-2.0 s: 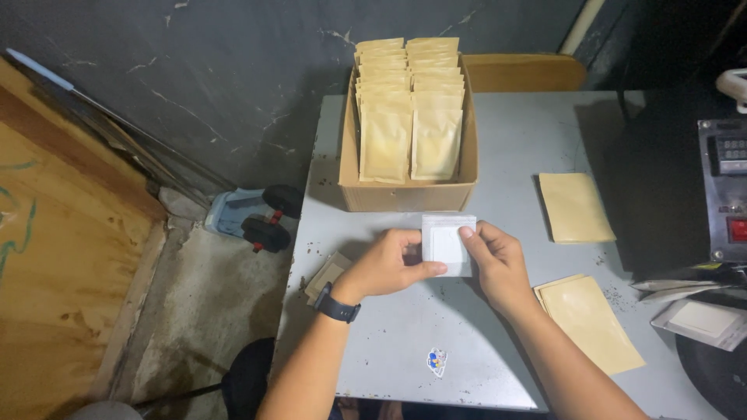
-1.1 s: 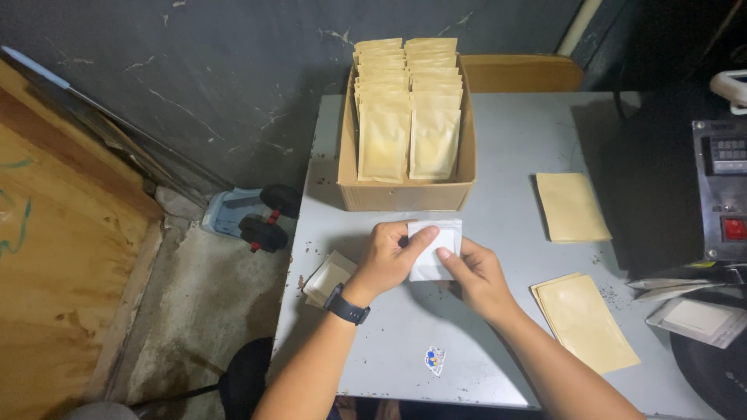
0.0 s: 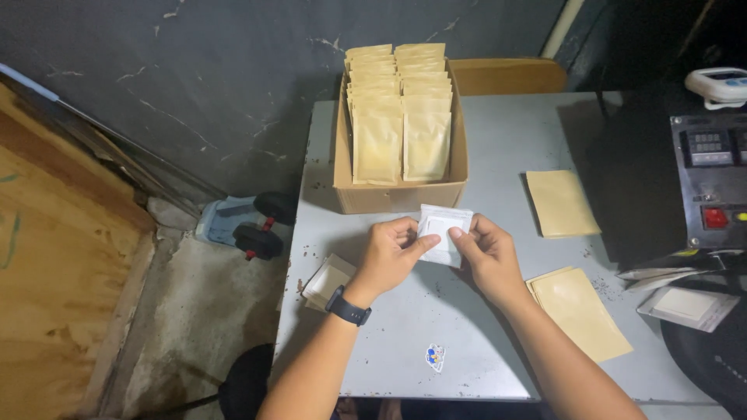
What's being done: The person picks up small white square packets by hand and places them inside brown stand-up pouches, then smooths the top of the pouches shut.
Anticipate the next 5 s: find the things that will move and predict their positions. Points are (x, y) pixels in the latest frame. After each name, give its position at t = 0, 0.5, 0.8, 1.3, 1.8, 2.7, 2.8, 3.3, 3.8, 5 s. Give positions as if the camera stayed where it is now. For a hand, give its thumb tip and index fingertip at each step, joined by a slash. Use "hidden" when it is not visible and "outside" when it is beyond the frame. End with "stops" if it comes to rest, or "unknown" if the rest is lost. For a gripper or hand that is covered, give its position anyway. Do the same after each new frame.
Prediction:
small white square packet: (444, 236) (444, 222) (452, 234) (454, 239) (449, 256) (437, 247) (435, 239) (441, 236) (433, 238) (416, 234)
left hand: (438, 238)/(428, 243) (441, 235)/(432, 231) (444, 253)/(436, 249) (449, 253)/(429, 274) (436, 239)/(415, 269) (442, 242)/(430, 246) (437, 250)/(428, 245) (447, 241)/(433, 246) (440, 238)/(429, 237) (423, 232)/(425, 230)
right hand: (452, 231)/(454, 246) (436, 244)/(439, 237) (450, 231)/(447, 250) (453, 229)/(450, 261) (447, 237)/(444, 268) (456, 232)/(468, 216) (434, 264)/(444, 251) (378, 356)/(361, 301) (425, 277)/(423, 266) (429, 259)/(427, 220)

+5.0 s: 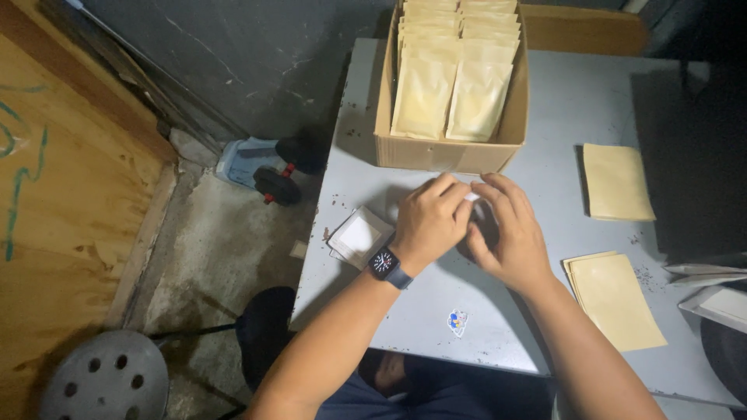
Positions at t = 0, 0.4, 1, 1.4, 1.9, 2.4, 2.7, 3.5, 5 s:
small white square packet: (473, 196) (484, 213) (504, 221) stops
brown stand-up pouch: (616, 302) (616, 302) (616, 302) (617, 292) (616, 300) (511, 198) (478, 175) (493, 184) (457, 185)
left hand: (467, 196)/(469, 194) (479, 193)/(463, 208) (458, 183)/(457, 175) (471, 195)/(470, 182) (478, 196)/(477, 191) (470, 186)/(464, 157) (449, 172)/(430, 136) (493, 206)/(485, 207) (423, 165)/(436, 134)
right hand: (468, 225)/(474, 183) (502, 199)/(498, 200) (580, 239)/(588, 228) (594, 316)/(597, 307) (634, 305)/(640, 292) (537, 198)/(553, 176) (481, 197)/(484, 182) (496, 208)/(484, 184) (475, 229)/(468, 232)

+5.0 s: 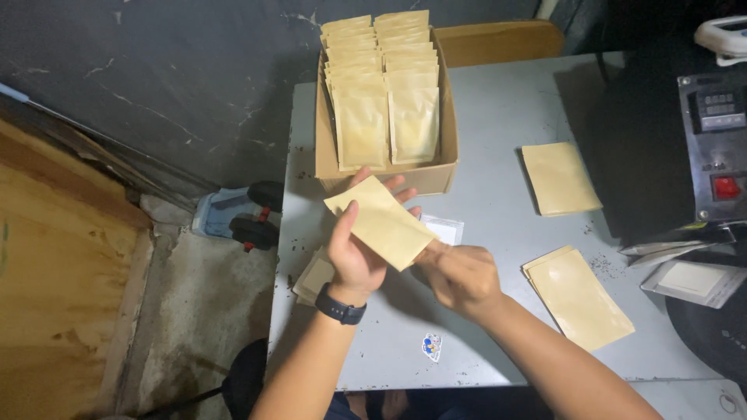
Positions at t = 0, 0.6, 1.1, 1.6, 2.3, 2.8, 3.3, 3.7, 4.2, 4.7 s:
small white square packet: (441, 234) (441, 234) (441, 234) (441, 234) (436, 250) (424, 253) (422, 245) (419, 242) (418, 242) (423, 235)
brown stand-up pouch: (382, 222) (377, 231) (375, 230) (352, 224) (350, 221) (343, 219) (351, 224) stops
left hand: (357, 203)/(369, 169) (370, 230)/(354, 173) (370, 225)/(355, 176) (337, 211)/(321, 179) (336, 202)/(325, 174) (325, 204)/(314, 176) (331, 209)/(320, 178) (323, 209)/(317, 182) (328, 205)/(319, 179) (322, 213)/(311, 182)
right hand: (423, 253)/(416, 258) (402, 286)/(396, 279) (411, 287)/(401, 275) (417, 266)/(406, 244) (436, 257)/(446, 229) (424, 252)/(420, 227) (421, 243)/(415, 236) (418, 241)/(414, 232) (416, 246)/(411, 236) (418, 241)/(414, 229)

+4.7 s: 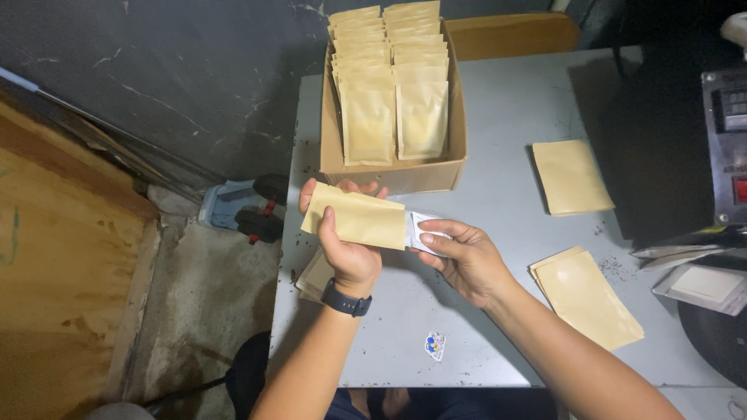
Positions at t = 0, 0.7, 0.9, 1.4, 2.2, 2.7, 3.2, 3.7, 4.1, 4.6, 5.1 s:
small white square packet: (428, 233) (425, 240) (427, 244) (431, 236) (430, 249) (431, 240) (436, 238) stops
brown stand-up pouch: (355, 217) (357, 217) (361, 216) (363, 213) (371, 216) (370, 212) (371, 214) (372, 214) (370, 215) (371, 216) (379, 215)
left hand: (326, 210)/(316, 177) (328, 205)/(324, 171) (340, 204)/(331, 167) (356, 206)/(352, 166) (365, 202)/(344, 158) (366, 198)/(342, 162) (361, 197)/(350, 171) (361, 199)/(361, 173) (357, 198)/(340, 168) (349, 196)/(339, 172) (364, 197)/(354, 169)
right hand: (424, 239)/(420, 227) (419, 242)/(412, 223) (416, 246)/(405, 236) (422, 238)/(415, 230) (421, 244)/(413, 248) (425, 235)/(418, 226) (420, 251)/(418, 225) (421, 245)/(419, 226) (414, 247)/(419, 226) (411, 251)/(417, 226) (416, 242)/(423, 225)

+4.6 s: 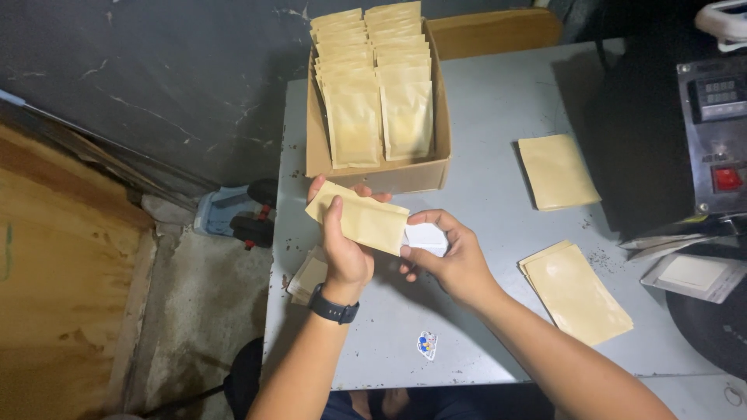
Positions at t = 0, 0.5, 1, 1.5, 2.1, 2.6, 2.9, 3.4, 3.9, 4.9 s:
small white square packet: (423, 239) (426, 236) (420, 238) (425, 241) (416, 265) (405, 262) (406, 263) (418, 255) (426, 230) (435, 231)
brown stand-up pouch: (357, 218) (364, 218) (357, 224) (367, 220) (374, 218) (357, 226) (359, 226) (359, 234) (379, 228) (392, 230)
left hand: (334, 199)/(324, 175) (347, 200)/(338, 172) (360, 223)/(316, 176) (376, 225)/(325, 167) (360, 207)/(369, 177) (351, 210)/(357, 182) (365, 214)/(379, 189) (345, 213)/(303, 179) (346, 191)/(351, 206) (354, 195)/(367, 211)
right hand: (398, 252)/(404, 226) (403, 243)/(410, 225) (411, 235)/(408, 227) (412, 237)/(408, 234) (425, 250)/(423, 258) (416, 245)/(414, 254) (409, 253)/(411, 242) (423, 244)/(412, 242) (427, 228)/(414, 232) (433, 247)/(424, 237)

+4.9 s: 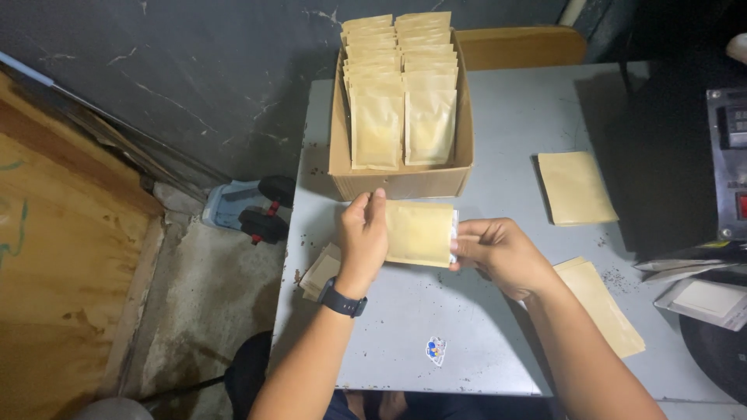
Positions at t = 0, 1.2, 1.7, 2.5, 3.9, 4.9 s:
brown stand-up pouch: (410, 232) (440, 221) (445, 226) (445, 198) (438, 230) (471, 195)
left hand: (374, 195)/(385, 212) (445, 243)/(430, 216) (446, 247)/(435, 225) (439, 225)/(428, 221) (414, 221)/(392, 249) (314, 173)/(317, 163)
right hand: (450, 251)/(441, 241) (446, 229)/(446, 214) (456, 213)/(448, 214) (432, 233)/(440, 211) (443, 237)/(449, 230) (481, 203)/(488, 217)

